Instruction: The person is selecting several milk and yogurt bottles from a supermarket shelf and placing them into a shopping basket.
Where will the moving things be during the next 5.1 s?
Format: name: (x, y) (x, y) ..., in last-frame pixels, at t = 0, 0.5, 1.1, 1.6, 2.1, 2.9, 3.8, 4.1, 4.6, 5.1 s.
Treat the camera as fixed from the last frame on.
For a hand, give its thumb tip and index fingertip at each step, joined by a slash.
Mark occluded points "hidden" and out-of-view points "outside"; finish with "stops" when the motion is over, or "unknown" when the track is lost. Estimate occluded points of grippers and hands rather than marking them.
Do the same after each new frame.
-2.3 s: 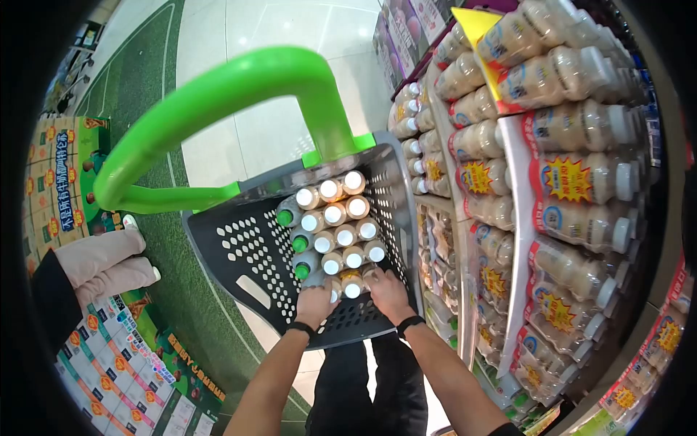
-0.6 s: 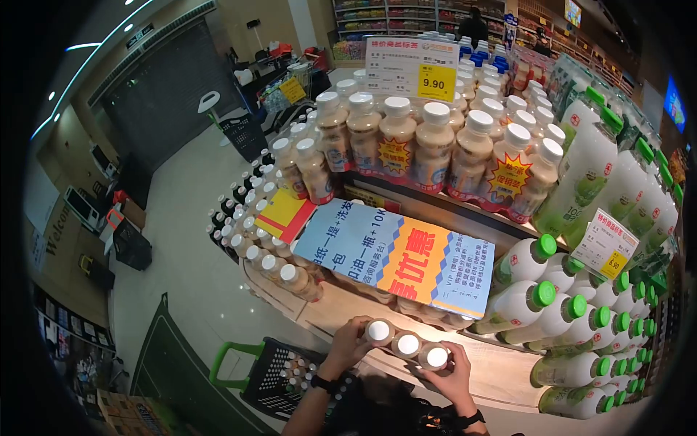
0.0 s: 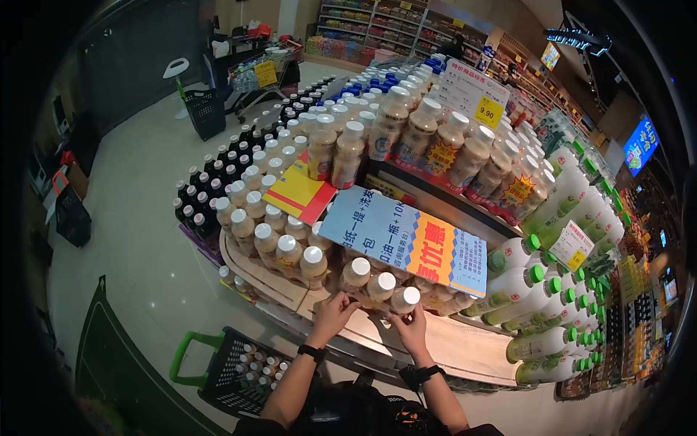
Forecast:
three-pack of beige yogurt drink bottles: (274, 373) (274, 373) (274, 373) (274, 373) (274, 373) (274, 372) (271, 385) (354, 380) (470, 340) (457, 320)
left hand: (360, 301)/(345, 305) (350, 294)/(340, 298) (352, 296)/(342, 297) (352, 352)/(345, 351) outside (276, 380)/(264, 378) (266, 401)/(250, 388) (339, 396)/(325, 378) (478, 348)/(471, 330) (451, 321)/(433, 321)
right hand: (388, 312)/(401, 300) (380, 303)/(391, 295) (376, 311)/(387, 301) (399, 357)/(402, 348) (326, 394)/(322, 384) (280, 370)/(276, 363) (280, 390)/(283, 374) (373, 399)/(387, 378) (491, 351)/(502, 340) (487, 329)/(502, 313)

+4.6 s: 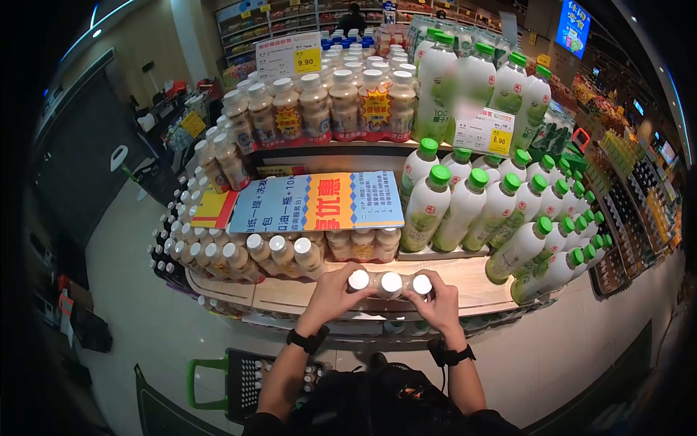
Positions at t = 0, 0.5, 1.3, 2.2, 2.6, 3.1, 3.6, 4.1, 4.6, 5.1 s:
three-pack of beige yogurt drink bottles: (390, 286) (381, 268) (363, 272) (370, 271) stops
three-pack of beige yogurt drink bottles: (285, 384) (285, 384) (285, 384) (285, 384) (285, 384) (285, 384) (283, 384) (285, 384) (250, 390) (285, 294)
left hand: (375, 290)/(362, 274) (356, 272)/(334, 277) (335, 288)/(317, 291) (318, 309)/(314, 311) (264, 410)/(263, 410) (280, 411)/(276, 411) (282, 390)/(275, 393) (280, 391)/(274, 390) (249, 403)/(241, 396) (258, 291)/(236, 271)
right hand: (404, 290)/(418, 275) (405, 268)/(421, 246) (373, 275)/(392, 272) (347, 325)/(363, 333) (299, 378)/(305, 371) (285, 397)/(282, 388) (285, 378)/(278, 377) (280, 377)/(275, 375) (249, 382)/(244, 372) (290, 290)/(308, 278)

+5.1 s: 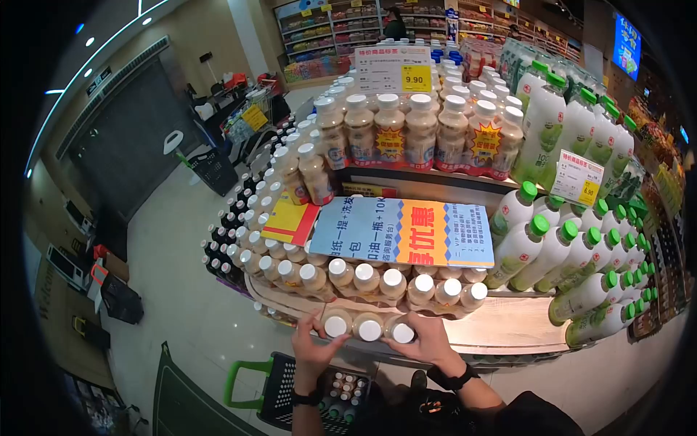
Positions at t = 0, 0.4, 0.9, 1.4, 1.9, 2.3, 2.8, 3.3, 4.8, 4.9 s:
three-pack of beige yogurt drink bottles: (368, 327) (352, 312) (357, 306) stops
three-pack of beige yogurt drink bottles: (299, 384) (299, 384) (299, 384) (299, 384) (299, 384) (299, 384) (299, 384) (298, 373) (333, 382) (362, 384)
left hand: (346, 326)/(324, 305) (339, 322)/(321, 307) (330, 314)/(320, 309) (324, 313)/(312, 300) (332, 315)/(317, 301) (312, 333)/(308, 331) (310, 429)/(304, 432) (298, 384)/(288, 381) (324, 397)/(316, 381) (348, 395)/(341, 376)
right hand: (385, 331)/(404, 320) (362, 319)/(376, 302) (364, 326)/(383, 317) (362, 326)/(375, 314) (369, 328)/(386, 310) (379, 329)/(397, 314) (339, 388)/(340, 382) (311, 382)/(306, 375) (350, 393)/(358, 384) (382, 392)/(390, 382)

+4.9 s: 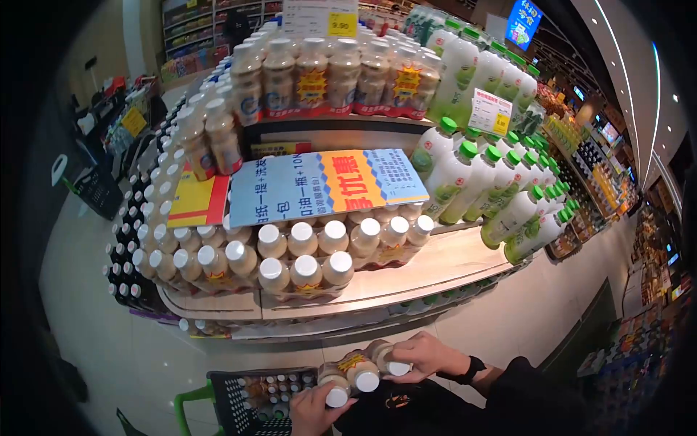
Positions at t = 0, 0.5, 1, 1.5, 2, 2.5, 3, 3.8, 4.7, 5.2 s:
three-pack of beige yogurt drink bottles: (363, 373) (431, 276) (421, 259) (404, 266) (399, 269) (399, 277) stops
three-pack of beige yogurt drink bottles: (249, 392) (249, 392) (249, 392) (249, 392) (249, 392) (249, 392) (249, 392) (257, 396) (261, 399) (266, 404)
left hand: (354, 393)/(335, 375) (417, 291)/(399, 274) (407, 285)/(384, 283) (380, 288)/(365, 276) (374, 293)/(361, 294) (368, 305)/(353, 312) (293, 400)/(289, 399) (257, 404)/(249, 410) (263, 406)/(255, 407) (268, 413)/(262, 413)
right hand: (393, 369)/(398, 354) (444, 276)/(451, 256) (438, 271)/(452, 248) (414, 279)/(435, 264) (413, 276)/(429, 246) (415, 285)/(430, 263) (398, 344)/(410, 347) (287, 409)/(284, 403) (266, 399)/(265, 394) (279, 403)/(272, 391)

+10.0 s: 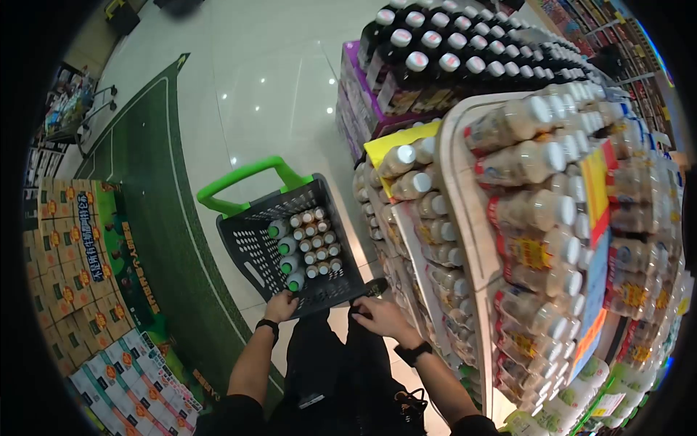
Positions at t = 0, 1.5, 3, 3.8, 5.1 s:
three-pack of beige yogurt drink bottles: (323, 268) (327, 260) (587, 428) (648, 359) (647, 326)
left hand: (298, 297)/(291, 293) (316, 263)/(316, 264) outside/(585, 412) (640, 346)/(640, 323) (640, 314)/(632, 302)
right hand: (356, 313)/(358, 301) (331, 260)/(334, 250) (594, 431)/(609, 409) unknown

